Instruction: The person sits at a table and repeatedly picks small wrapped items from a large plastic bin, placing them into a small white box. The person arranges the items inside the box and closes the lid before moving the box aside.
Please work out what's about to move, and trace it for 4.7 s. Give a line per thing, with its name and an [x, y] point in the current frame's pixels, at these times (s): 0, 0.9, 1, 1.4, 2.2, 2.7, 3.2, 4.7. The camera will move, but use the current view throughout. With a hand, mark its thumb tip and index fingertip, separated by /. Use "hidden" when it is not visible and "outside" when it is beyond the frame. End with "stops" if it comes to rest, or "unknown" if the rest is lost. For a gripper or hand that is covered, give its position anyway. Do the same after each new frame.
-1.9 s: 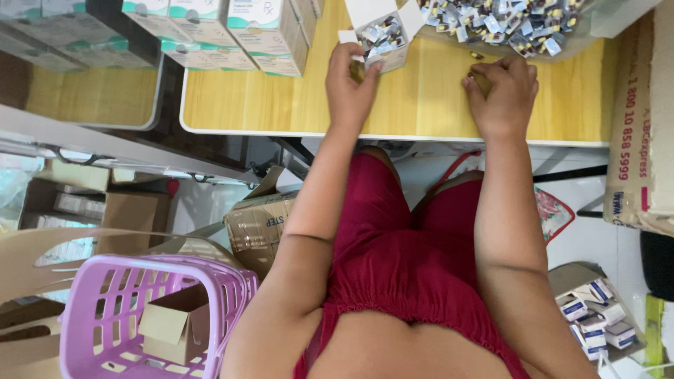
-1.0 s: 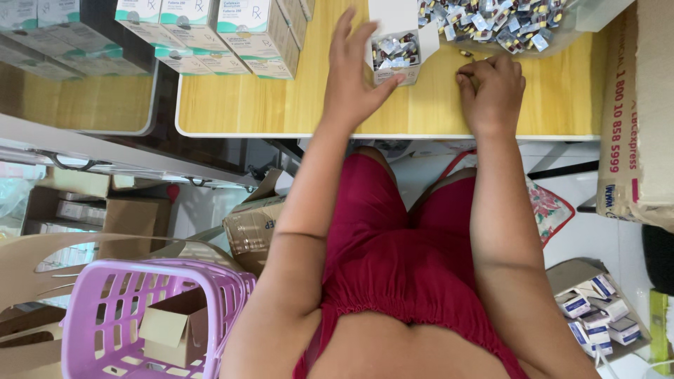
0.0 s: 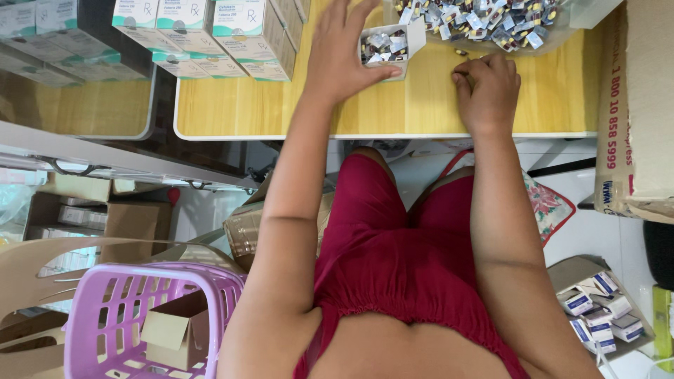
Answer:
foil-wrapped capsule: hidden [470, 79] [462, 80] [455, 87] [455, 87] [455, 87] [451, 99] hidden
foil-wrapped capsule: [460, 53] [460, 53] [460, 53] [460, 53] [455, 54] [445, 78] hidden hidden
left hand: [392, 70]/[372, 8] [448, 94]/[455, 77] [441, 92]/[450, 81] [409, 50]/[407, 41] [423, 113]/[421, 105] [422, 108]/[425, 91] [442, 97]/[451, 60] [388, 69]/[386, 66]
right hand: [457, 79]/[458, 73] [482, 68]/[485, 67] [474, 70]/[477, 67] [468, 70]/[476, 67] [470, 67]/[463, 56] [467, 78]/[459, 69] [461, 79]/[457, 73] [497, 19]/outside

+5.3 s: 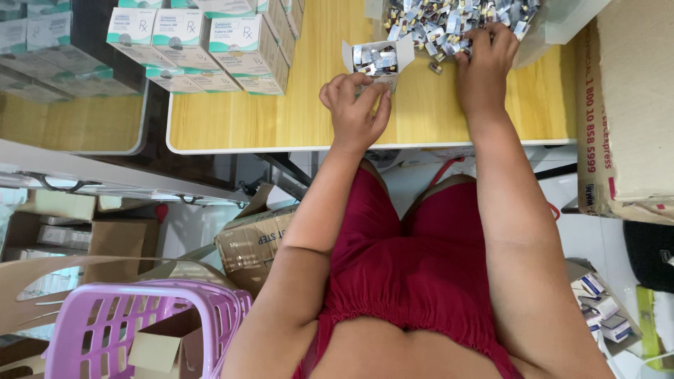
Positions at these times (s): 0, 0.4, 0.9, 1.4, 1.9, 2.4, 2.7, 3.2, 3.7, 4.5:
small white medicine box: [375, 63] [375, 63] [375, 63] [375, 63] [375, 63] [375, 63] [375, 63] [375, 63] [375, 75] [381, 77]
bunch of foil-wrapped capsules: [459, 47] [439, 63] [449, 84] [432, 84] [433, 89] [425, 96] stops
left hand: [385, 93]/[385, 88] [387, 93]/[386, 89] [406, 114]/[408, 111] [417, 124]/[424, 108] [413, 124]/[426, 109] [406, 119]/[410, 107] [403, 114]/[414, 107] [380, 81]/[378, 78] [384, 97]/[360, 61] [406, 120]/[417, 103]
right hand: [459, 59]/[468, 39] [446, 74]/[451, 58] [497, 78]/[493, 67] [441, 98]/[437, 85] [438, 109]/[439, 96] [441, 104]/[447, 93] [443, 98]/[446, 96] [456, 86]/[462, 84] [414, 56]/[423, 43] [435, 103]/[441, 100]

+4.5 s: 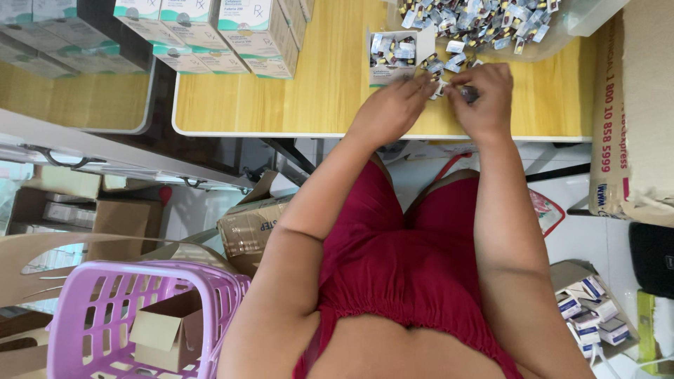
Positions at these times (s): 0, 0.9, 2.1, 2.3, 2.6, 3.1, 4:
left hand: [417, 106]/[430, 88] [412, 105]/[419, 100] [442, 123]/[445, 113] [438, 119]/[438, 113] [415, 76]/[419, 65] [409, 102]/[419, 92] [401, 47]/[400, 37]
right hand: [448, 89]/[455, 86] [471, 120]/[483, 97] [440, 51]/[449, 39] [469, 57]/[469, 42] [456, 117]/[460, 104] [447, 52]/[449, 32] [437, 89]/[438, 85]

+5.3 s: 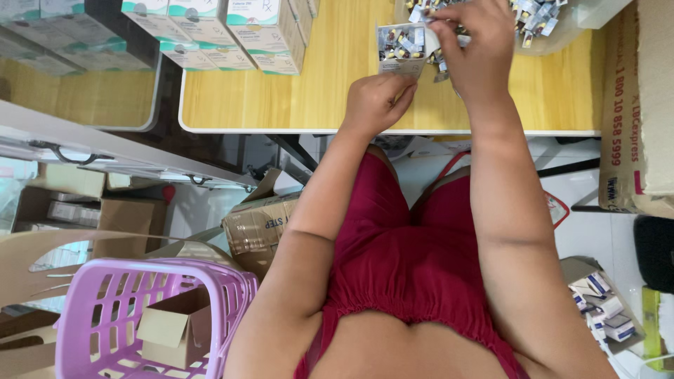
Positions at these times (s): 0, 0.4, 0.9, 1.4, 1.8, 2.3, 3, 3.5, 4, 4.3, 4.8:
left hand: [414, 86]/[413, 83] [425, 94]/[426, 88] [444, 85]/[438, 87] [397, 37]/[391, 27] [392, 58]/[346, 25] [398, 77]/[370, 14] [406, 76]/[369, 19] [405, 76]/[377, 30] [406, 81]/[401, 74] [396, 70]/[391, 63] [392, 68]/[388, 64]
right hand: [442, 31]/[442, 22] [485, 65]/[487, 57] [460, 98]/[467, 90] [476, 75]/[485, 72] [422, 27]/[428, 16] [411, 37]/[401, 14] [461, 88]/[471, 75] [446, 24]/[452, 23] [447, 79]/[453, 57] [445, 65]/[447, 54] [463, 25]/[469, 17]

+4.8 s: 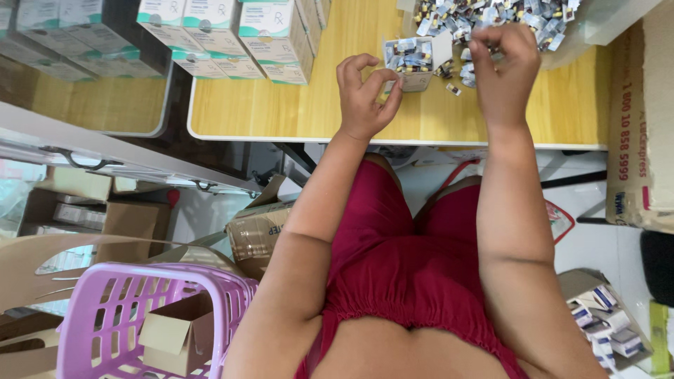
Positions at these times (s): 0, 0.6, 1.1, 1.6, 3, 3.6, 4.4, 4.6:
left hand: [398, 82]/[393, 78] [405, 84]/[371, 51] [404, 95]/[375, 45] [408, 96]/[382, 47] [410, 95]/[388, 44] [412, 96]/[388, 46] [450, 149]/[465, 131] [463, 141]/[480, 116]
right hand: [468, 41]/[475, 33] [453, 53]/[467, 47] [418, 67]/[418, 58] [496, 55]/[484, 46] [456, 80]/[460, 64] [463, 76]/[464, 72] [469, 74]/[473, 68] [467, 77]/[471, 70]

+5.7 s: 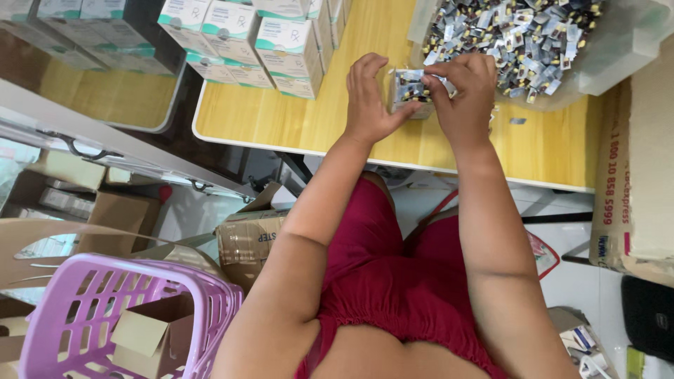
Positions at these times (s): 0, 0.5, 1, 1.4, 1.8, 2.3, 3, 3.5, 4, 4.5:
left hand: [418, 105]/[382, 60] [417, 116]/[382, 79] [414, 117]/[386, 60] [412, 121]/[390, 79] [410, 124]/[401, 86] [410, 120]/[393, 80] [404, 107]/[381, 70] [404, 110]/[380, 75] [405, 114]/[383, 79] [404, 115]/[394, 95]
right hand: [425, 78]/[430, 70] [460, 75]/[461, 81] [447, 85]/[445, 86] [431, 93]/[431, 77] [428, 101]/[426, 88] [424, 99]/[447, 68] [429, 99]/[455, 67] [435, 94]/[461, 66] [425, 99]/[447, 75] [410, 104]/[455, 51]

